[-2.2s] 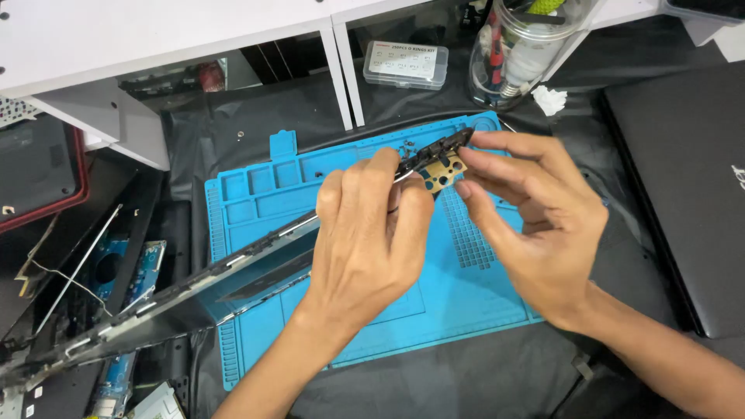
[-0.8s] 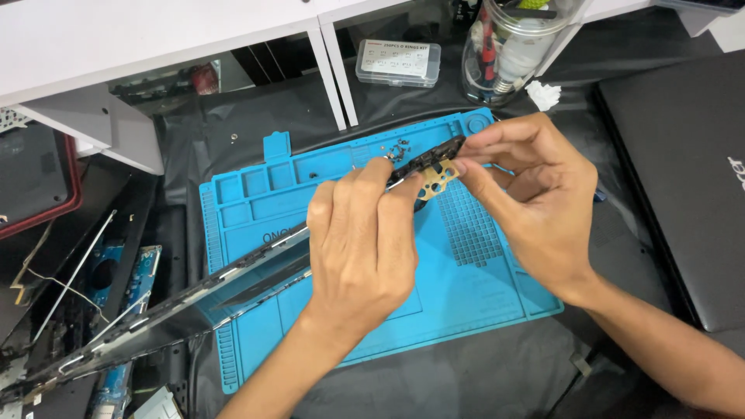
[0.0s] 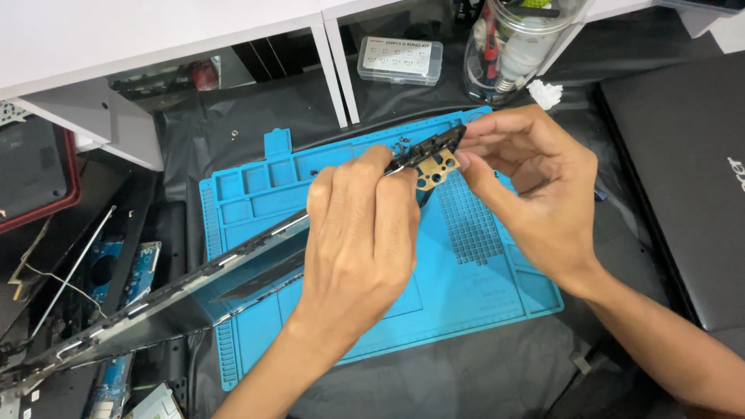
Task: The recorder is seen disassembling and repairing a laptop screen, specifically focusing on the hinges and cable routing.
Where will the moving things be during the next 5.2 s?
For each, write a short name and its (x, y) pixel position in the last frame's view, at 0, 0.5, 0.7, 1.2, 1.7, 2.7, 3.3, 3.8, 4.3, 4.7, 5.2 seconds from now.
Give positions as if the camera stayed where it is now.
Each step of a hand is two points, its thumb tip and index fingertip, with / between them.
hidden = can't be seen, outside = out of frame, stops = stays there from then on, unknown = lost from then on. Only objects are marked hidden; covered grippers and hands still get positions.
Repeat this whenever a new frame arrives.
black laptop screen lid with attached antenna wires: (239, 277) (243, 275) (243, 275) (244, 274) (243, 273) (252, 242) (250, 245) (258, 244) (266, 251) stops
left hand: (400, 183)/(400, 172) (402, 199)/(404, 176) (400, 195)/(403, 172) (398, 193)/(400, 174) (395, 191)/(397, 171) (408, 215)/(398, 193) (410, 208)/(394, 187) (405, 206)/(386, 190) (415, 202)/(395, 198) (417, 207)/(406, 195) (408, 221)/(404, 196)
right hand: (462, 162)/(472, 132) (476, 146)/(474, 132) (453, 162)/(471, 130) (447, 159)/(466, 134) (443, 157)/(459, 137) (448, 187)/(467, 170) (446, 188)/(469, 164) (448, 187)/(471, 165) (448, 195)/(473, 170) (451, 199)/(462, 169) (452, 195)/(470, 170)

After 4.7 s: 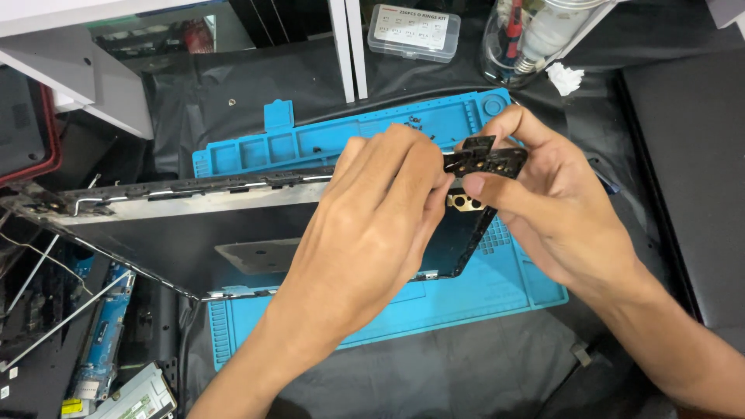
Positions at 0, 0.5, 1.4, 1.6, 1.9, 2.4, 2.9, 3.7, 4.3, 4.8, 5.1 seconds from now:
black laptop screen lid with attached antenna wires: (277, 235) (274, 233) (280, 228) (303, 239) (303, 242) (311, 244) (326, 253) (298, 243) (297, 242) (296, 237) (296, 234)
left hand: (441, 193)/(433, 179) (430, 207)/(432, 180) (426, 170)/(431, 152) (427, 173)/(419, 154) (430, 180)/(421, 158) (430, 182)/(420, 157) (429, 191)/(417, 155) (457, 194)/(433, 135) (460, 200)/(451, 112) (463, 190)/(474, 141) (466, 172)/(459, 161)
right hand: (474, 186)/(488, 154) (475, 182)/(497, 156) (513, 192)/(483, 115) (523, 209)/(488, 122) (526, 218)/(493, 123) (532, 228)/(489, 123) (537, 245)/(493, 130) (472, 189)/(461, 164) (513, 197)/(516, 173) (513, 200)/(511, 173) (501, 201)/(510, 174)

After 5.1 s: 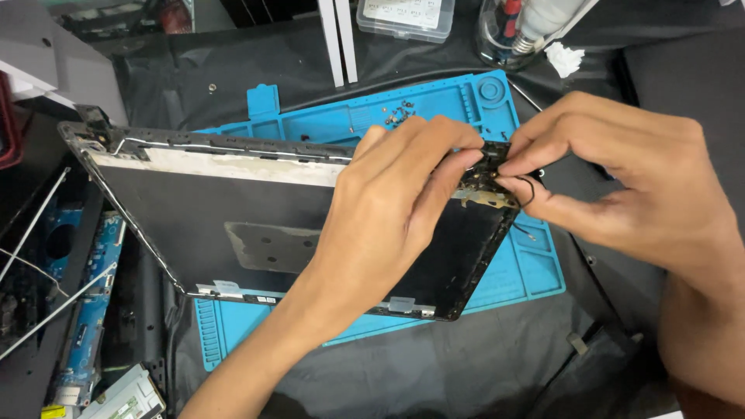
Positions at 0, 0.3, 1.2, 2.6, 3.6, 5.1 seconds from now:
left hand: (472, 161)/(466, 150) (475, 158)/(462, 160) (454, 156)/(453, 156) (462, 187)/(452, 152) (461, 190)/(448, 154) (460, 188)/(460, 161)
right hand: (506, 191)/(516, 164) (495, 189)/(514, 163) (502, 185)/(516, 164) (503, 187)/(511, 168) (500, 191)/(507, 169) (477, 180)/(486, 165)

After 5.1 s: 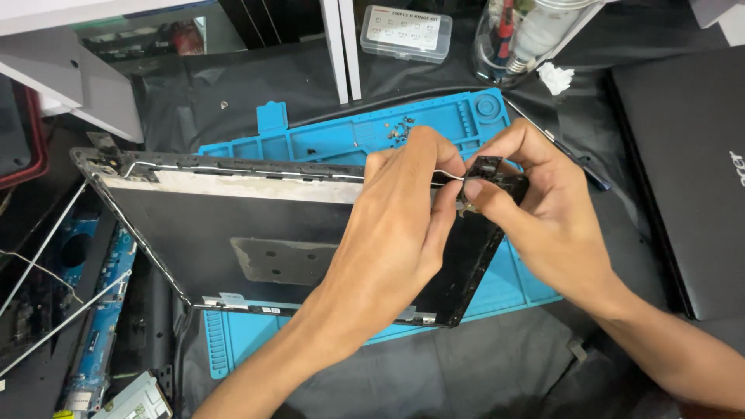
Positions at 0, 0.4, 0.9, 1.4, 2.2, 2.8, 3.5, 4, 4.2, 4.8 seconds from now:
left hand: (453, 194)/(452, 168) (455, 186)/(450, 169) (453, 190)/(453, 164) (471, 193)/(465, 171) (455, 185)/(457, 174) (456, 186)/(446, 174) (462, 180)/(442, 175) (461, 185)/(451, 173) (462, 186)/(448, 182) (466, 185)/(441, 180)
right hand: (470, 187)/(479, 172) (470, 190)/(479, 176) (468, 186)/(482, 175) (470, 191)/(478, 181) (485, 190)/(479, 170) (489, 185)/(513, 153) (497, 191)/(521, 162) (483, 187)/(482, 150) (481, 185)/(485, 150) (523, 195)/(525, 157)

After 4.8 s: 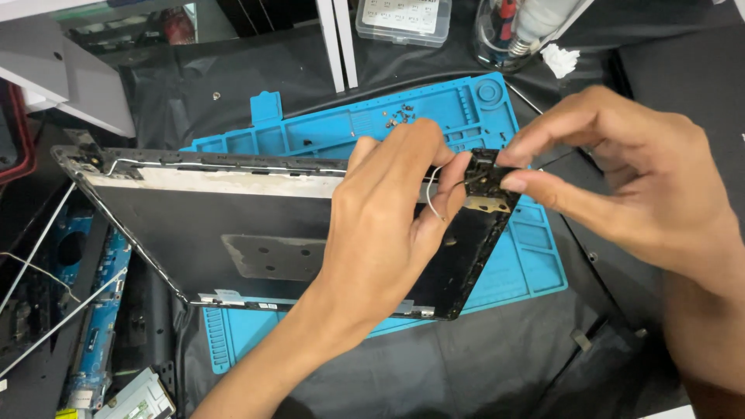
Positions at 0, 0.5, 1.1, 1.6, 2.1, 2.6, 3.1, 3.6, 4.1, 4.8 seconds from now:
left hand: (463, 178)/(437, 174) (462, 174)/(436, 166) (450, 193)/(463, 157) (450, 193)/(458, 156) (447, 192)/(455, 157) (447, 198)/(461, 163) (448, 199)/(461, 169) (442, 203)/(455, 171) (444, 194)/(451, 169) (456, 209)/(464, 176)
right hand: (522, 187)/(524, 148) (497, 184)/(497, 161) (495, 187)/(495, 165) (497, 189)/(495, 168) (483, 193)/(503, 150) (476, 200)/(505, 144) (479, 197)/(480, 163) (489, 190)/(484, 174) (491, 185)/(495, 176) (477, 197)/(478, 164)

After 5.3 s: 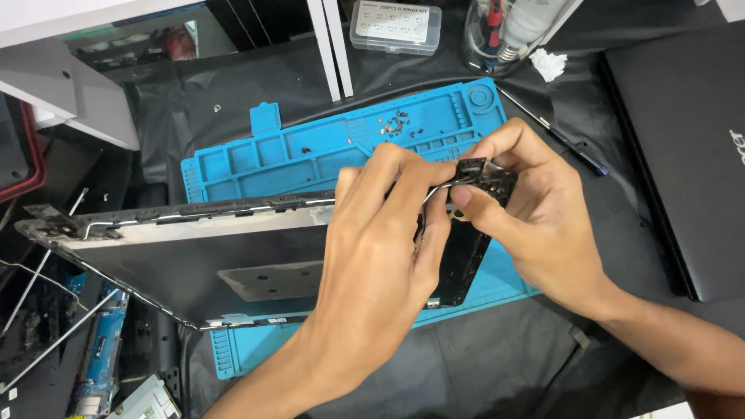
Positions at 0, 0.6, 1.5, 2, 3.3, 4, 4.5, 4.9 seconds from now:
black laptop screen lid with attached antenna wires: (279, 258) (283, 256) (317, 263) (307, 258) (295, 259) (304, 265) (306, 277) (334, 278)
left hand: (440, 205)/(448, 175) (433, 192)/(438, 162) (441, 162)/(426, 154) (446, 172)/(427, 163) (435, 196)/(427, 171) (371, 188)/(366, 180) (369, 187)/(377, 174) (382, 184)/(381, 171)
right hand: (459, 193)/(474, 172) (451, 187)/(466, 166) (467, 188)/(460, 167) (469, 185)/(462, 174) (448, 188)/(456, 177) (439, 192)/(453, 173) (442, 184)/(456, 156) (461, 150)/(453, 145)

